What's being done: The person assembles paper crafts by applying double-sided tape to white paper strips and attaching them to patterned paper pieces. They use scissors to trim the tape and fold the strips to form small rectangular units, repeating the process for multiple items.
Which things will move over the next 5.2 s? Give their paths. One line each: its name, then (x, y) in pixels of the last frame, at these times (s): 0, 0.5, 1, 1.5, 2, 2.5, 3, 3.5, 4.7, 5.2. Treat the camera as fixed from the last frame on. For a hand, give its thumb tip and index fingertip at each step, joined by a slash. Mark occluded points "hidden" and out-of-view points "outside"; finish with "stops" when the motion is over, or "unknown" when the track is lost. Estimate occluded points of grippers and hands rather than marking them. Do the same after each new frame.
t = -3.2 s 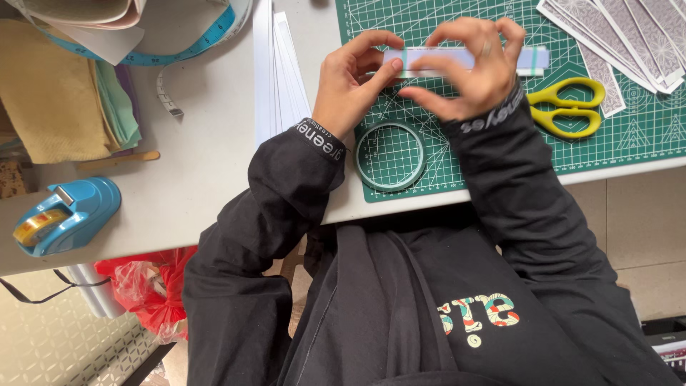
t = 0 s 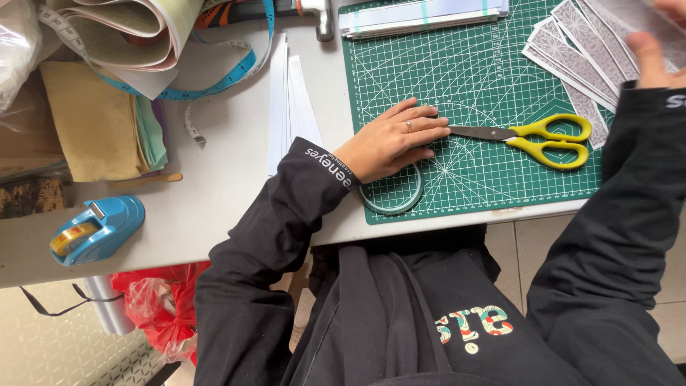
patterned paper strip: (641, 21) (428, 106) (438, 111) (441, 105) stops
white paper strip: hidden hidden hidden (275, 98) (274, 101) (273, 102) (279, 109) (449, 106) (436, 121) (431, 109)
white paper strip: hidden hidden hidden hidden hidden hidden (283, 87) (269, 114) stops
left hand: (431, 158)/(451, 129) (406, 122)/(410, 108) (392, 131)/(387, 113) (273, 93)/(271, 80) (275, 134)/(260, 106) (270, 133)/(254, 105) (263, 131)/(266, 108) (402, 116)/(416, 90) (389, 129)/(391, 104) (384, 126)/(385, 109)
right hand: (622, 47)/(644, 13) (448, 117)/(447, 91) (459, 126)/(456, 98) (641, 123)/(650, 124) (613, 141)/(643, 139) (610, 141)/(617, 143) (593, 136)/(599, 138) (564, 109)/(572, 74) (508, 112)/(508, 101) (501, 111)/(501, 96)

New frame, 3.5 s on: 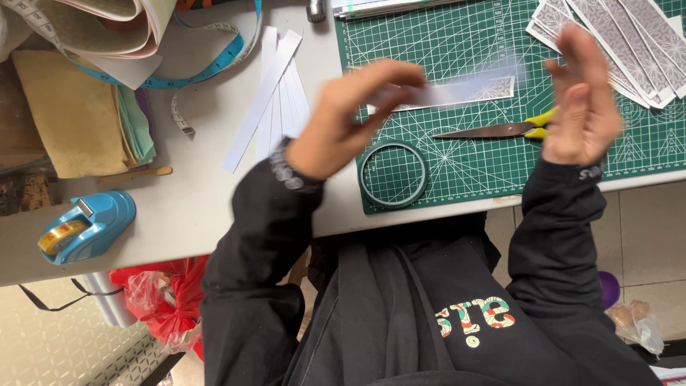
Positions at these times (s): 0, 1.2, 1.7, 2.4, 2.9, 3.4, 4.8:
white paper strip: (448, 90) (435, 105) (430, 93) (427, 98) (426, 96) (427, 94) (432, 94)
left hand: (399, 102)/(413, 73) (386, 115)/(388, 89) (381, 111)/(381, 93) (378, 114)/(380, 95) (376, 109)/(380, 92) (376, 110)/(380, 93) (364, 113)/(366, 97)
right hand: (567, 90)/(577, 52) (509, 95)/(509, 82) (501, 93)/(502, 78) (499, 94)/(499, 80) (504, 89)/(500, 80) (507, 81)/(505, 72) (515, 76)/(507, 72)

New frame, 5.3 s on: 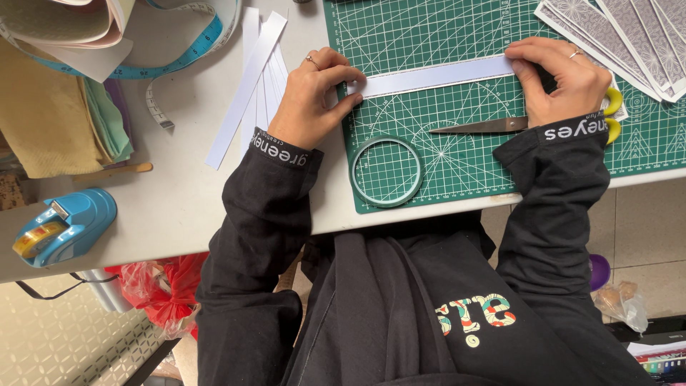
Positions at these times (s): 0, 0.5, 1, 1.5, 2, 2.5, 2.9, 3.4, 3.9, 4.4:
green tape roll: (387, 172) (387, 172) (387, 172) (387, 172) (387, 172) (387, 172) (387, 172) (387, 170) (394, 177) (401, 181)
left hand: (359, 98)/(361, 81) (359, 99)/(361, 80) (356, 97)/(360, 72) (367, 102)/(366, 79) (366, 100)/(365, 77) (364, 97)/(365, 77) (351, 82)/(356, 63) (366, 160)/(360, 127) (384, 165)/(393, 139) (395, 185)/(415, 156)
right hand: (522, 60)/(512, 54) (525, 60)/(517, 52) (527, 59)/(521, 53) (518, 63)/(515, 55) (517, 63)/(514, 54) (518, 62)/(514, 53) (529, 54)/(523, 45) (486, 107)/(491, 93) (418, 163)/(414, 141) (426, 174)/(427, 159)

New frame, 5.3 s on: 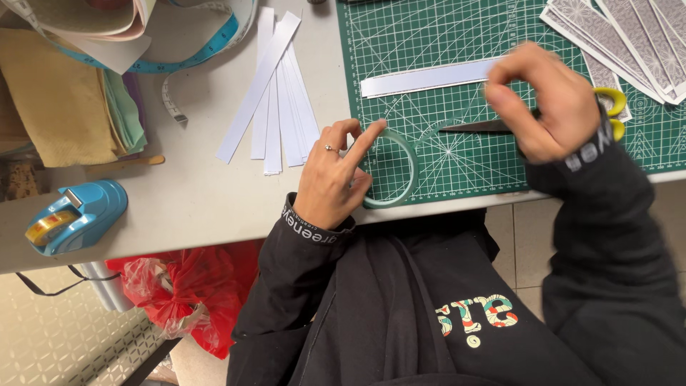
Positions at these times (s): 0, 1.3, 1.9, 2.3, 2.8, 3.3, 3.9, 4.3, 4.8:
green tape roll: (384, 168) (369, 167) stops
yellow-handled scissors: (531, 124) (531, 124) (531, 124) (531, 124) (531, 124) (531, 124) (531, 124) (531, 124) (546, 126)
left hand: (357, 172)/(378, 124) (355, 165)/(365, 125) (383, 139)/(384, 93) (397, 128)/(385, 87) (397, 126)/(385, 87) (393, 127)/(384, 87) (387, 124)/(384, 89) (386, 123)/(381, 89) (381, 128)/(379, 98)
right hand: (493, 87)/(494, 83) (402, 76)/(404, 61) (400, 75)/(400, 46) (400, 71)/(397, 40) (399, 69)/(392, 39) (400, 81)/(392, 49) (401, 86)/(395, 55) (397, 85)/(391, 52) (597, 132)/(603, 120)

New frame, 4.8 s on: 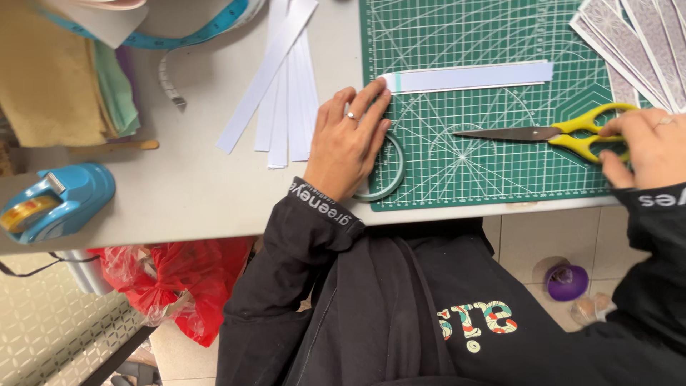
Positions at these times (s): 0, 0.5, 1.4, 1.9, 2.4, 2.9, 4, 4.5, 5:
green tape roll: (371, 166) (371, 166) (371, 166) (371, 166) (371, 166) (371, 166) (427, 157) (437, 161) (435, 165)
yellow-handled scissors: (551, 134) (543, 122) (505, 106) (561, 121) (569, 139) stops
left hand: (385, 123)/(386, 92) (380, 124)/(383, 96) (387, 126)/(389, 96) (389, 129)/(389, 96) (398, 135)/(387, 93) (399, 136)/(387, 91) (430, 195)/(421, 183) (435, 195)/(443, 181) (437, 201)/(444, 190)
right hand: (596, 142)/(604, 132) (586, 144)/(595, 118) (545, 136)/(547, 110) (602, 141)/(600, 100) unknown

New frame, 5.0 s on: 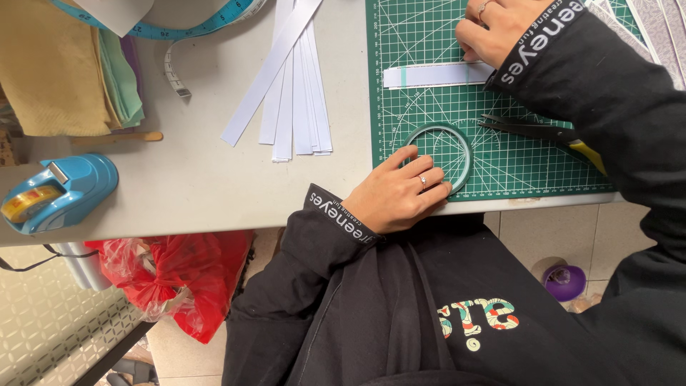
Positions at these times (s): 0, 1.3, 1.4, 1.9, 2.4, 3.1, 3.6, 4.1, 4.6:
yellow-handled scissors: (566, 137) (566, 137) (566, 137) (566, 137) (566, 137) (566, 137) (563, 136) (567, 120) (558, 111)
right hand: (474, 47)/(473, 39) (470, 57)/(477, 44) (467, 57)/(477, 45) (472, 64)/(481, 48) (467, 74)/(479, 52) (476, 71)/(486, 42) (603, 164)/(618, 139) (596, 155)/(598, 128) (583, 135)/(579, 115)

